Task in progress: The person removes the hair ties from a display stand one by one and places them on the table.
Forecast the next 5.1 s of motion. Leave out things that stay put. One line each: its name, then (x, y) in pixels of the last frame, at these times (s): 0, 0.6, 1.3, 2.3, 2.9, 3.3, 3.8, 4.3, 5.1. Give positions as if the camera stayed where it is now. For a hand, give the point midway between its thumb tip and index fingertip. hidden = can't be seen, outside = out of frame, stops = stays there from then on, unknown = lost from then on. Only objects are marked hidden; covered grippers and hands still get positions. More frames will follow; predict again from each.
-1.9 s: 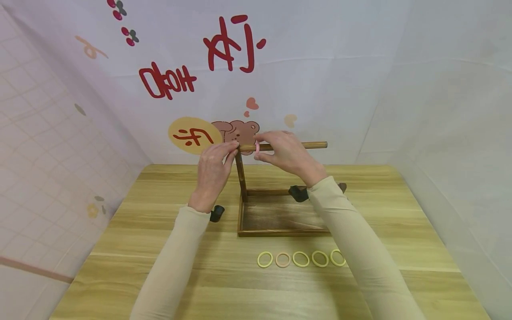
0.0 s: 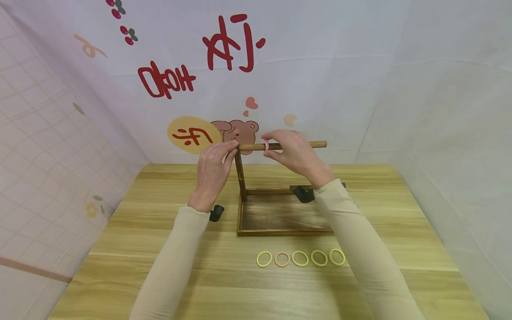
pink hair tie: (266, 147) (272, 146) (278, 145) (284, 145) (288, 144) (290, 145) (293, 145) (297, 145) (302, 144)
right hand: (264, 146) (270, 145) (275, 146) (281, 145) (285, 145) (288, 144) (290, 145) (294, 145) (299, 145)

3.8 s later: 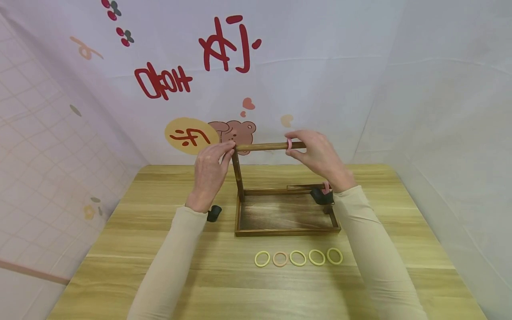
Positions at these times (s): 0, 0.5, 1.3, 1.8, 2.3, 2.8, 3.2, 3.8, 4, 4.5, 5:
pink hair tie: (290, 145) (293, 145) (299, 144) (301, 144) (303, 144) (307, 144) (308, 144) (312, 143) (313, 143) (315, 143) (318, 144)
right hand: (287, 145) (291, 145) (296, 145) (298, 145) (301, 145) (304, 145) (306, 144) (309, 144) (311, 144) (313, 143) (316, 143)

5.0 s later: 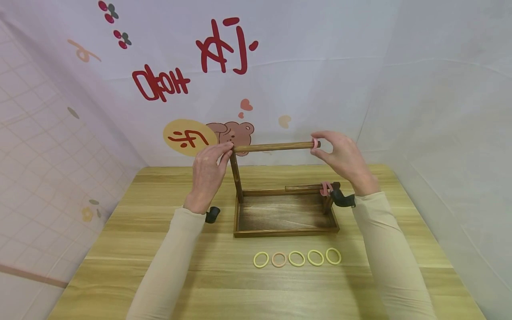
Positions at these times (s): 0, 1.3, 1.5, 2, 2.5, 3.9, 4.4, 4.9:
pink hair tie: (315, 144) (325, 145) (329, 147) (336, 160) (341, 175) (350, 224) (348, 239) (348, 248)
right hand: (313, 144) (325, 144) (329, 146) (335, 159) (341, 174) (350, 223) (348, 240) (348, 250)

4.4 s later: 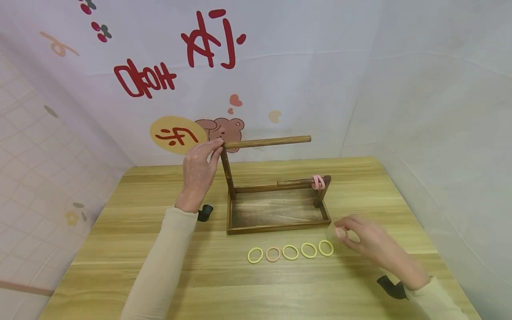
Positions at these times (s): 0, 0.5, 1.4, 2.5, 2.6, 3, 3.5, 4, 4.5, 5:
pink hair tie: (340, 233) (340, 242) (342, 247) stops
left hand: (223, 145) (222, 144) (223, 144) (223, 146) (224, 146) (246, 159) (285, 177) (308, 187) (317, 186) (321, 185)
right hand: (340, 234) (339, 243) (340, 247) (336, 181) (334, 179) (332, 175) (330, 175) stops

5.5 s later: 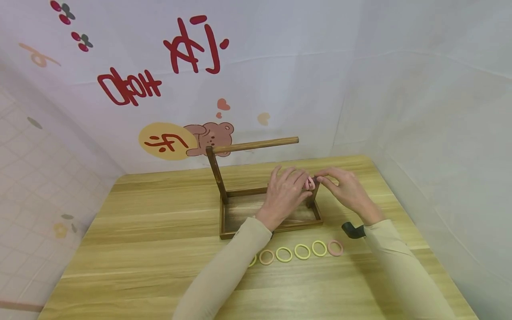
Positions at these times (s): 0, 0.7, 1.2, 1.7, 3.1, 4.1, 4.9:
pink hair tie: (307, 183) (305, 183) (300, 183) (294, 184) (283, 183) (276, 186) (270, 188)
left hand: (311, 184) (308, 185) (302, 184) (298, 184) (287, 183) (279, 186) (274, 188)

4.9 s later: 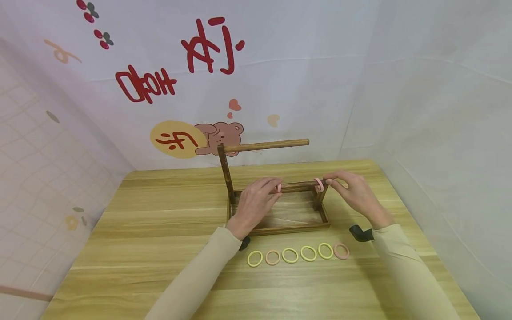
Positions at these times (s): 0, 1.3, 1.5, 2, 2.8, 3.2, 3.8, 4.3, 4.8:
pink hair tie: (279, 188) (259, 192) (255, 194) (249, 199) (242, 215) (237, 224) (237, 238) (235, 248) (236, 253)
left hand: (283, 188) (263, 193) (258, 195) (252, 200) (243, 217) (239, 227) (238, 241) (237, 249) (239, 255)

